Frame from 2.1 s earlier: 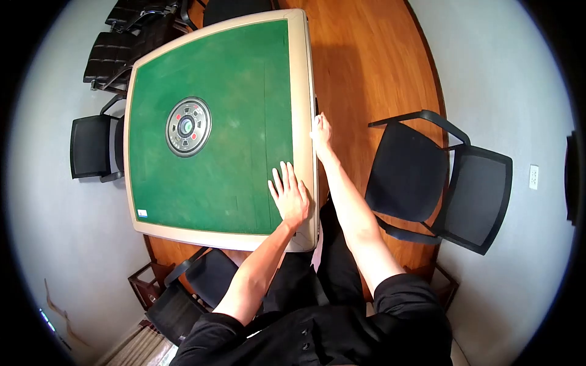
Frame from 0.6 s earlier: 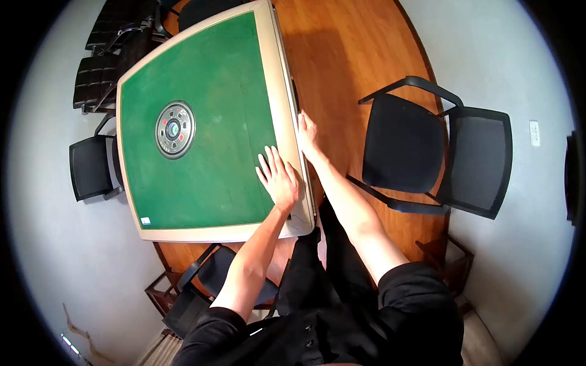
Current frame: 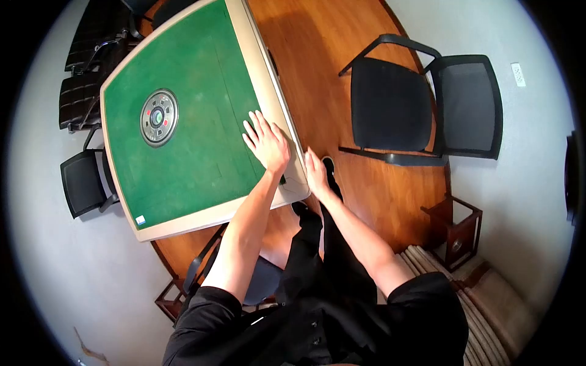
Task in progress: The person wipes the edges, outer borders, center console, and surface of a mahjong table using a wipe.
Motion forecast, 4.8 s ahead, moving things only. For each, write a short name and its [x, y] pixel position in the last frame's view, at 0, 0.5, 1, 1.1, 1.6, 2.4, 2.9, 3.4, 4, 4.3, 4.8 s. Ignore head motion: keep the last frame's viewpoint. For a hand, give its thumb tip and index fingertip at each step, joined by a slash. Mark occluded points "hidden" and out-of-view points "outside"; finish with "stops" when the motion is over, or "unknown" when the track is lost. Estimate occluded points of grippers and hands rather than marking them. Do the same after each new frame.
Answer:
white wipe: [307, 165] hidden hidden hidden hidden [304, 154] [305, 181] [292, 154] [286, 171] [265, 132] [273, 166]
left hand: [273, 124]/[257, 112] [272, 125]/[257, 113] [273, 125]/[257, 112] [273, 125]/[258, 113] [273, 125]/[256, 112] [278, 133]/[257, 119] [288, 165]/[274, 142] [286, 154]/[290, 144] [274, 165]/[298, 160] [271, 182]/[261, 172] [269, 218]/[256, 190]
right hand: [307, 154]/[308, 146] [280, 75]/[283, 76] [294, 116]/[294, 115] [301, 136]/[301, 132] [296, 113]/[296, 112] [303, 140]/[302, 151] [308, 162]/[301, 164] [297, 141]/[289, 126] [290, 175]/[281, 154] [271, 134]/[256, 117] [279, 173]/[272, 154]

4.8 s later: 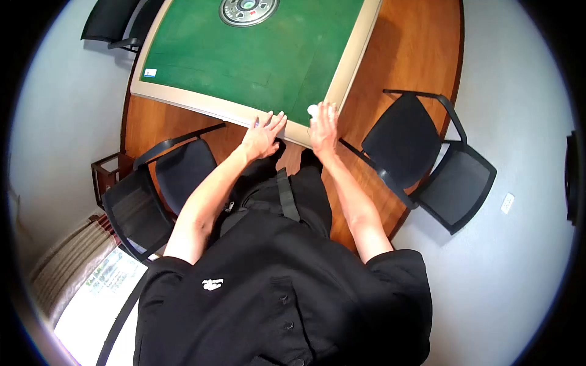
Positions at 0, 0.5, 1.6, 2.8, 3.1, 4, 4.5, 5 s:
white wipe: [313, 111] [325, 92] [329, 96] [331, 98] [345, 53] [340, 61] [349, 35] [332, 87]
left hand: [276, 146]/[284, 118] [280, 142]/[292, 114] [308, 103]/[309, 79] [326, 81]/[330, 63] stops
right hand: [313, 119]/[321, 102] [328, 98]/[334, 79] [330, 91]/[348, 82] [333, 94]/[347, 85] [349, 45]/[363, 38] [343, 60]/[357, 49] [349, 37]/[362, 27] [334, 85]/[349, 75]

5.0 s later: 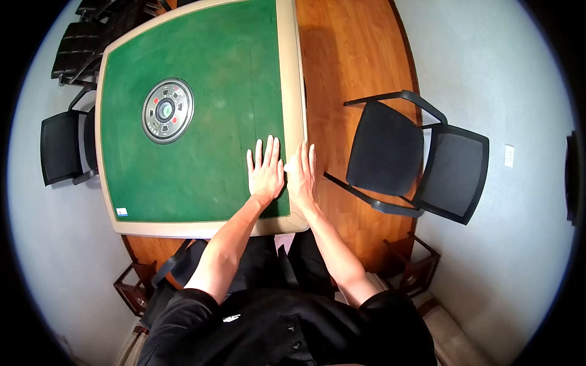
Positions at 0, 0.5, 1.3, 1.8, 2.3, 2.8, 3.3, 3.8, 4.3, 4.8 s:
white wipe: [289, 168] [283, 96] [309, 208] [303, 140] [308, 188] [305, 166] [304, 159] [305, 177] [301, 146] [307, 184]
right hand: [290, 164]/[301, 144] [290, 90]/[302, 77] [309, 210]/[315, 198] [305, 141]/[308, 128] [308, 188]/[313, 173] [311, 158]/[312, 149] [306, 156]/[307, 147] [306, 173]/[305, 166] [305, 142]/[301, 135] [307, 181]/[308, 170]

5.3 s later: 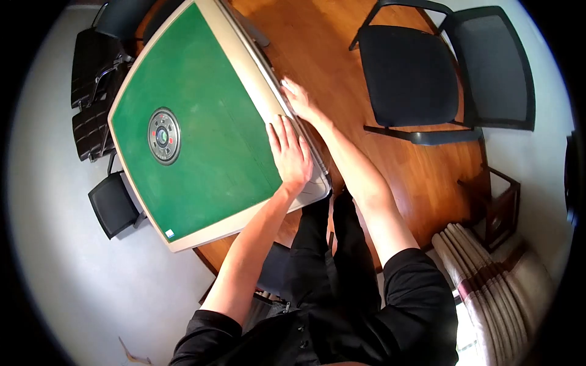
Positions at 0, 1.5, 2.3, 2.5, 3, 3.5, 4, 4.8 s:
white wipe: [284, 88] [326, 155] [311, 128] [326, 153] [284, 88] [329, 163] [271, 71] [302, 112]
right hand: [280, 87]/[282, 77] [327, 156]/[327, 145] [309, 122]/[307, 129] [326, 150]/[320, 147] [282, 82]/[281, 79] [330, 157]/[326, 153] [270, 67]/[270, 65] [300, 108]/[300, 100]

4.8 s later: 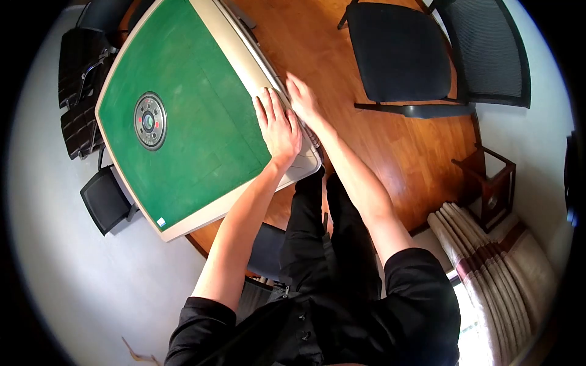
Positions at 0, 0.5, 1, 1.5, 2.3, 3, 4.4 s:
white wipe: [289, 86] [293, 102] [296, 162] [272, 100] [259, 111] [282, 176] [244, 189]
left hand: [289, 110]/[271, 91] [287, 111]/[271, 92] [289, 110]/[268, 91] [260, 168]/[248, 148] [260, 169]/[248, 146] [256, 168]/[247, 148] [221, 174]/[211, 159]
right hand: [288, 81]/[288, 74] [292, 101]/[288, 90] [301, 167]/[300, 142] [272, 100]/[264, 74] [261, 111]/[249, 91] [291, 181]/[273, 167] [238, 191]/[233, 185]

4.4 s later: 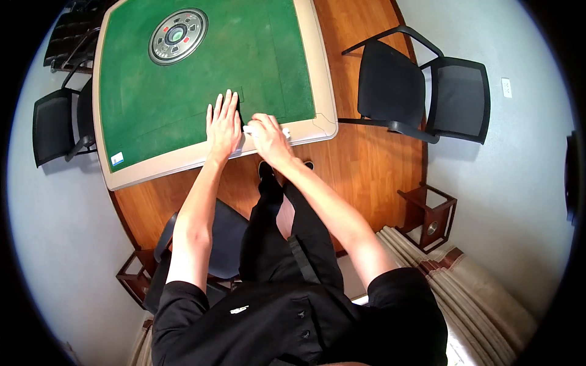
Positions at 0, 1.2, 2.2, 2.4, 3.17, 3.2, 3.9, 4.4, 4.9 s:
white wipe: [261, 132] [321, 91] [315, 113] [317, 104] [266, 120] [272, 115] [306, 108] [307, 116] [314, 125]
right hand: [254, 132]/[251, 124] [323, 86]/[323, 78] [324, 123]/[322, 104] [318, 111]/[321, 93] [269, 123]/[265, 106] [276, 121]/[271, 104] [310, 112]/[310, 98] [312, 122]/[314, 109] [319, 129]/[320, 120]

